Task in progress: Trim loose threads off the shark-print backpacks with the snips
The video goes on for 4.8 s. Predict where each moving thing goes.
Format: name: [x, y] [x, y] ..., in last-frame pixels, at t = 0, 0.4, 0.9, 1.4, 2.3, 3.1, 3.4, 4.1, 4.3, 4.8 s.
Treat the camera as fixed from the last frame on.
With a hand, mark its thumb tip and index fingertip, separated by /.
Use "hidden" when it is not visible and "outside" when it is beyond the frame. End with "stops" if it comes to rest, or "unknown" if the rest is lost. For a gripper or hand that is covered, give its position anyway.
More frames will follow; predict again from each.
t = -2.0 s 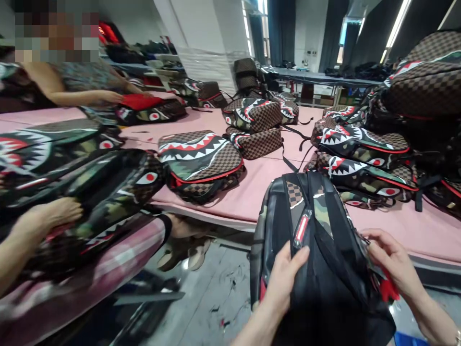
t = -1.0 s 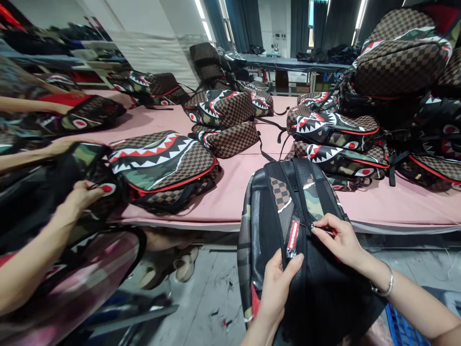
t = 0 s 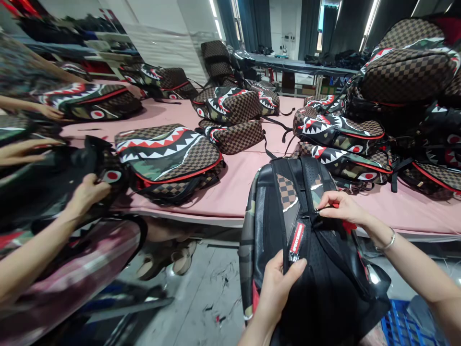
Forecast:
red-handled thread snips: [333, 213] [324, 204] [317, 207] [316, 207] [306, 219] [308, 217] [308, 221] [309, 222] [307, 222] [312, 212]
left hand: [304, 260]/[302, 257] [308, 269]/[305, 267] [302, 273]/[301, 272] [302, 273]/[300, 276] [302, 260]/[299, 261] [293, 235]/[294, 222] [297, 231]/[297, 221] [301, 230]/[300, 222] [302, 230]/[301, 223] [300, 228]/[296, 220]
right hand: [319, 214]/[320, 210] [320, 217]/[316, 212] [319, 212]/[313, 205] [315, 217]/[310, 212] [307, 230]/[302, 225] [306, 219]/[303, 214] [310, 224]/[306, 220] [314, 227]/[311, 221] [313, 226]/[309, 221] [312, 215]/[311, 213]

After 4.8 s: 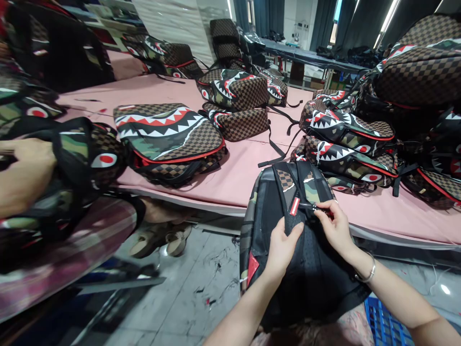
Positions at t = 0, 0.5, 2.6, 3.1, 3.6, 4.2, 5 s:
checkered camo shark-print backpack: [303, 246] [300, 246] [298, 231] [296, 227] [292, 158] [331, 167] [339, 160]
red-handled thread snips: [317, 209] hidden [308, 179] [351, 205] [331, 227] [351, 216] [357, 161]
left hand: [304, 223]/[300, 215] [252, 193]/[251, 199] unknown

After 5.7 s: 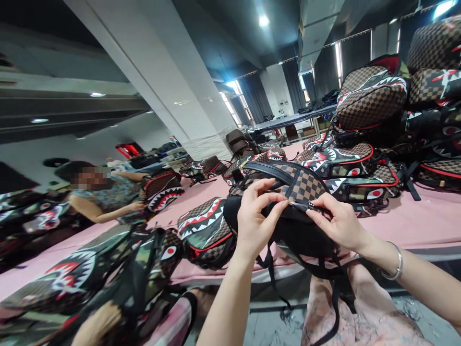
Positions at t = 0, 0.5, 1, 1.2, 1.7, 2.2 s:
checkered camo shark-print backpack: [287, 213] [285, 215] [280, 214] [290, 211] [295, 220] [296, 227]
red-handled thread snips: [312, 207] [301, 208] [313, 214] [333, 179] [350, 173] [303, 208]
left hand: [285, 202]/[284, 199] [280, 198]/[280, 203] [221, 207]/[230, 201] [260, 225]/[248, 208] [328, 235]/[322, 217] [274, 237]/[268, 226]
right hand: [311, 212]/[312, 208] [302, 214]/[310, 217] [303, 216]/[308, 208] [321, 183]/[330, 179] [338, 174]/[331, 170] [305, 208]/[292, 203]

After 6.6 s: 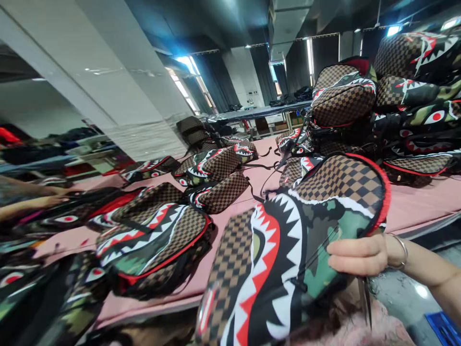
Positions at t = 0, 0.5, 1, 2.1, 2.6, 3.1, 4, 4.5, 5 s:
checkered camo shark-print backpack: [288, 255] [235, 328] [277, 260] [279, 250] [278, 247] [277, 247] [274, 258] stops
red-handled thread snips: [365, 293] [318, 299] [382, 269] [346, 237] [348, 234] [338, 249] [338, 227] [341, 236] [338, 238]
right hand: [339, 262]/[328, 268] [286, 278]/[269, 283] [364, 250]/[362, 252] [336, 232]/[339, 233] [340, 235]/[342, 234] [334, 251]/[334, 246] [337, 230]/[333, 228] [340, 240]/[336, 239] [339, 241]/[336, 240]

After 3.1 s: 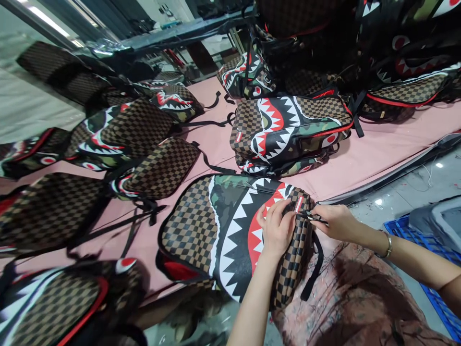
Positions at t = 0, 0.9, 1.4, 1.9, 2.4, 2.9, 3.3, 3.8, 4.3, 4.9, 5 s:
checkered camo shark-print backpack: [238, 238] [240, 246] [240, 248] [239, 249] [235, 251] [234, 251] [237, 259] [228, 268] [229, 264] [228, 267] [227, 268]
red-handled thread snips: [317, 218] [316, 193] [319, 205] [317, 207] [308, 220] [306, 225] [316, 232] [321, 213] [317, 215] [313, 224] [313, 224]
left hand: [292, 217]/[295, 214] [291, 261]/[292, 234] [293, 272]/[291, 244] [292, 272]/[291, 244] [292, 271]/[291, 245] [291, 271]/[291, 247] [288, 288]/[292, 260] [315, 289]/[316, 268] [312, 296]/[319, 285] [306, 300]/[314, 289] [306, 300]/[313, 289]
right hand: [313, 222]/[312, 216] [315, 197]/[309, 195] [319, 209]/[314, 208] [318, 210]/[314, 208] [310, 220]/[307, 219] [309, 224]/[305, 223] [315, 235]/[312, 231] [323, 218]/[322, 215] [319, 220]/[319, 216] [315, 229]/[314, 224] [313, 231]/[313, 227]

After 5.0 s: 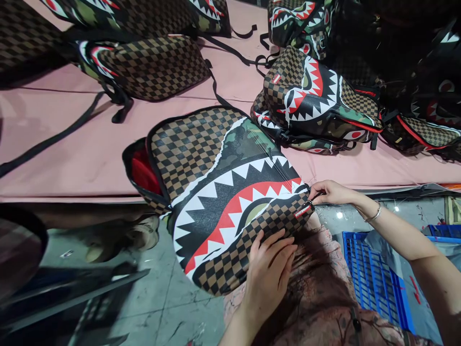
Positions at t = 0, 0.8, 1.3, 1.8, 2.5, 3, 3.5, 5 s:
checkered camo shark-print backpack: [222, 197] [224, 199] [225, 201] [228, 205] [258, 231] [259, 228] [138, 235] [256, 213]
red-handled thread snips: [313, 199] [309, 203] [310, 203] [328, 208] [317, 161] [315, 160] [359, 184] [273, 255]
left hand: [288, 256]/[299, 250] [284, 260]/[295, 252] [281, 262]/[292, 253] [264, 245]/[272, 227] [264, 289]/[280, 270] [265, 285]/[282, 269] [219, 296]/[224, 264] [234, 292]/[227, 274]
right hand: [311, 204]/[310, 202] [308, 207]/[307, 204] [307, 209]/[306, 206] [319, 197]/[316, 192] [316, 162]/[313, 160] [312, 161]/[311, 160] [370, 160]/[364, 156] [277, 257]/[267, 255]

